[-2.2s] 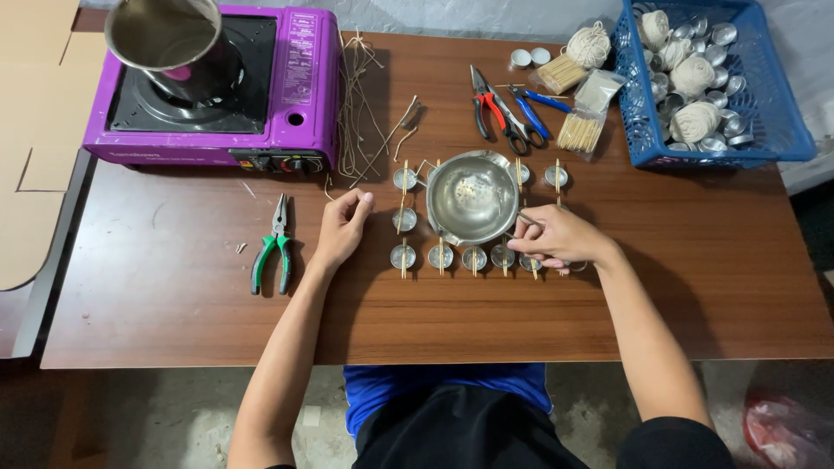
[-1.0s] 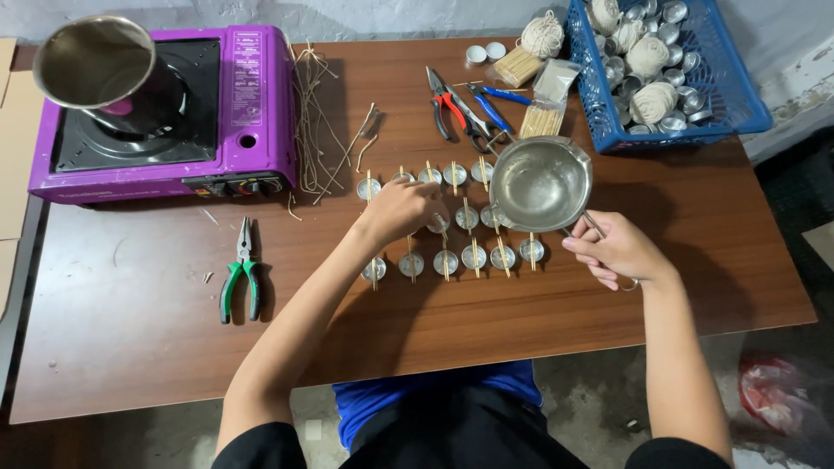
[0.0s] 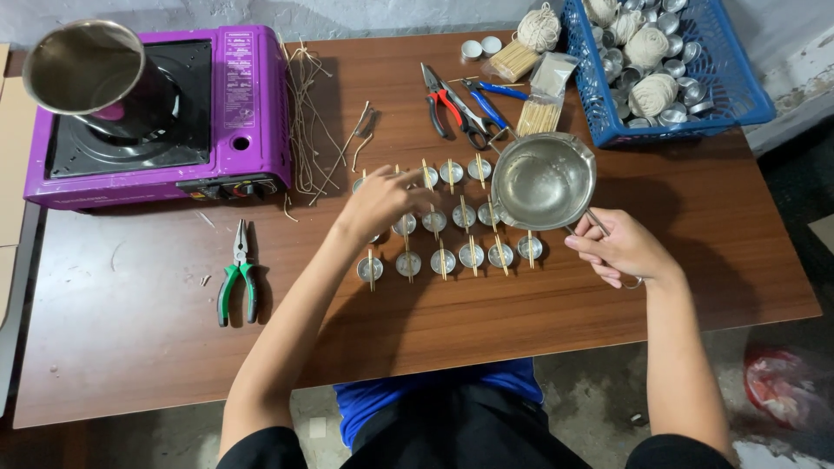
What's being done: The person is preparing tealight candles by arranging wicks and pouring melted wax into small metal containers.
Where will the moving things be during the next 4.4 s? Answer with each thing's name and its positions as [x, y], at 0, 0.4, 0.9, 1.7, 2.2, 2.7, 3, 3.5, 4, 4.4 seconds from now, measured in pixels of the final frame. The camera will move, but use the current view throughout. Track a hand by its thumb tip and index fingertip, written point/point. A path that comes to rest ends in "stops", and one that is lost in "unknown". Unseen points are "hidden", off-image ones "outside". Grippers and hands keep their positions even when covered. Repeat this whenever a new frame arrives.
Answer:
steel melting pot with wire handle: [542, 182] [531, 191] [505, 203] [493, 206] [489, 206] [486, 206] [486, 207] [488, 210] [500, 204] [512, 204]
left hand: [428, 211]/[428, 205] [326, 180]/[338, 189] [373, 209]/[371, 219] [391, 220]/[383, 225] [390, 222]/[382, 226] [389, 221]/[381, 224] [384, 219]/[376, 222] stops
right hand: [571, 242]/[575, 241] [558, 252]/[564, 251] [535, 265]/[541, 261] [526, 262]/[532, 258] [521, 262]/[527, 258] [519, 261]/[525, 257] [520, 261]/[526, 257] [523, 265]/[529, 259] [531, 263]/[539, 259] [544, 264]/[550, 261]

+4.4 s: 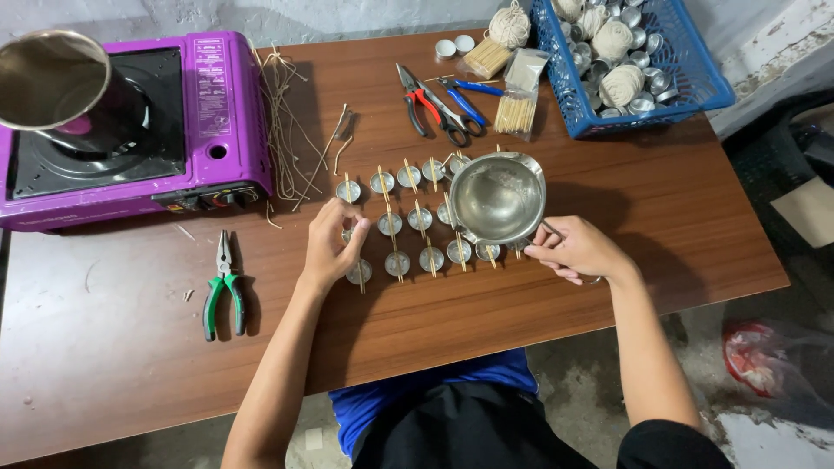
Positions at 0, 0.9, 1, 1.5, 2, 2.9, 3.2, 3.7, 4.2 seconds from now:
steel melting pot with wire handle: [496, 198] [498, 199] [498, 199] [498, 200] [507, 198] [534, 203] stops
right hand: [531, 255]/[537, 251] [533, 255]/[539, 251] [533, 255]/[539, 251] [533, 256]/[538, 251] [537, 256]/[545, 252] [562, 263]/[568, 261] stops

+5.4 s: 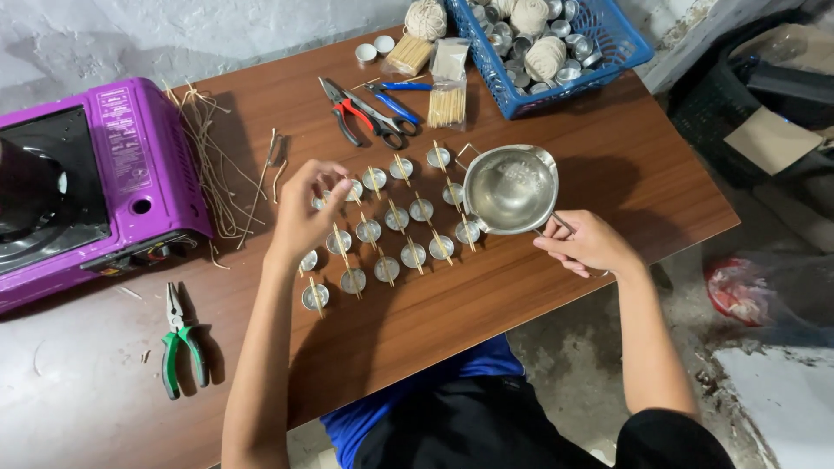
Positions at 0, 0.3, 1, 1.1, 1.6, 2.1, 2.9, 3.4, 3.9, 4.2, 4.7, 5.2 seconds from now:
steel melting pot with wire handle: [509, 189] [511, 190] [507, 189] [506, 189] [503, 187] [502, 185] [506, 186] [507, 183] [493, 170] [492, 163] [478, 152] [338, 169]
left hand: [349, 182]/[344, 173] [334, 177]/[328, 167] [331, 177]/[323, 167] [330, 177]/[323, 168] [331, 176]/[322, 167] [329, 177]/[320, 168] [327, 177]/[319, 167] [320, 188]/[312, 177] [287, 238]/[286, 235] [288, 252]/[288, 253] [293, 272]/[290, 276] [272, 268]/[280, 279]
right hand: [542, 246]/[549, 245] [544, 247]/[549, 245] [542, 246]/[546, 243] [542, 246]/[546, 243] [537, 245]/[543, 241] [537, 244]/[542, 240] [541, 244]/[546, 241] [536, 242]/[543, 240] [523, 228]/[531, 227] [522, 224]/[530, 220] [508, 216]/[518, 214] [390, 222]/[400, 218]

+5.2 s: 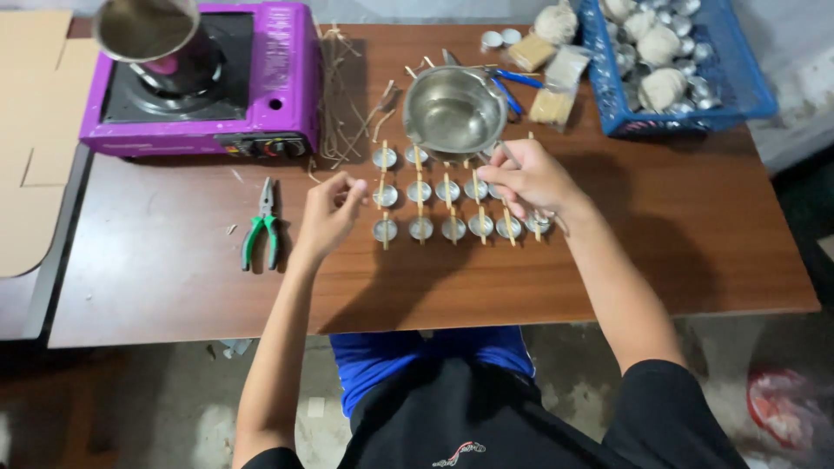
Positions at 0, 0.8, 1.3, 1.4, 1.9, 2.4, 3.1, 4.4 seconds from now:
steel melting pot with wire handle: [453, 112] outside outside outside [117, 14] [120, 18] [115, 10] [136, 42]
left hand: [361, 186]/[363, 198] [264, 72]/[272, 96] [226, 66]/[240, 96] [223, 72]/[244, 95] [213, 85]/[237, 108] [215, 87]/[239, 99] [226, 90]/[243, 96] [359, 189]/[358, 182]
right hand: [481, 173]/[489, 173] [242, 58]/[258, 62] [171, 43]/[199, 57] [167, 47]/[195, 60] [164, 65]/[190, 80] [169, 71]/[197, 90] [173, 43]/[221, 89] [392, 198]/[400, 191]

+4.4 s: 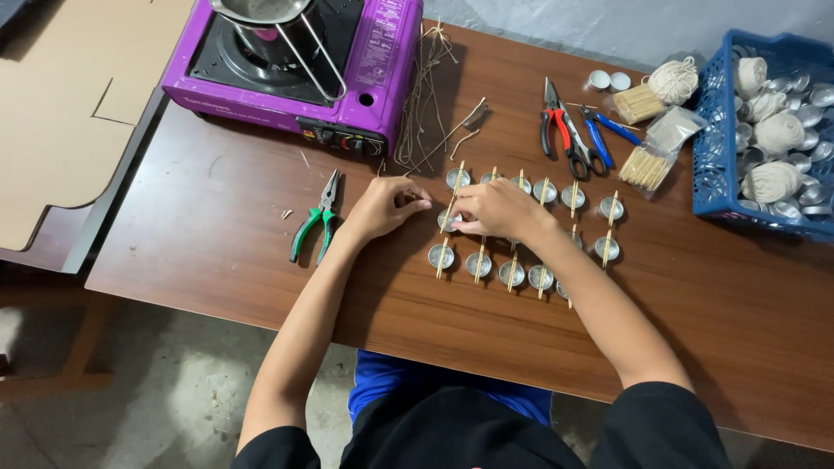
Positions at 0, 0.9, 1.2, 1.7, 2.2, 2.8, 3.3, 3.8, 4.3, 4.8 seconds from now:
left hand: [427, 207]/[427, 200] [433, 222]/[431, 211] [438, 229]/[433, 213] [445, 232]/[433, 214] [450, 236]/[429, 213] [438, 212]/[429, 203] [432, 199]/[422, 195] [431, 199]/[422, 195] [430, 200]/[423, 195] [452, 221]/[451, 211]
right hand: [455, 222]/[465, 218] [457, 205]/[458, 204] [455, 205]/[457, 205] [460, 203]/[463, 210] [458, 200]/[457, 211] [462, 221]/[465, 219] [457, 218]/[463, 220] [453, 219]/[457, 220] [456, 222]/[462, 218] [511, 222]/[512, 221]

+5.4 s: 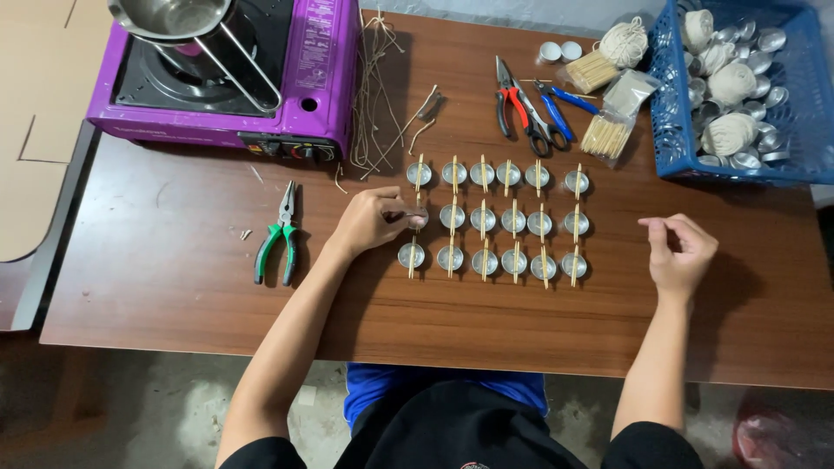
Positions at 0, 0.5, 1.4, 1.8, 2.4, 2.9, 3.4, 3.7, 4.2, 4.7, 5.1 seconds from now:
left hand: [421, 220]/[422, 212] [417, 220]/[421, 214] [432, 148]/[431, 158] [430, 148]/[428, 159] stops
right hand: [655, 214]/[642, 222] [635, 218]/[622, 225] [548, 178]/[549, 173] [547, 179]/[548, 176] [605, 193]/[606, 174] [589, 195]/[595, 176] [598, 193]/[601, 175] [603, 252]/[602, 244] [564, 270]/[568, 263] [556, 267]/[560, 260] [552, 233]/[554, 227]

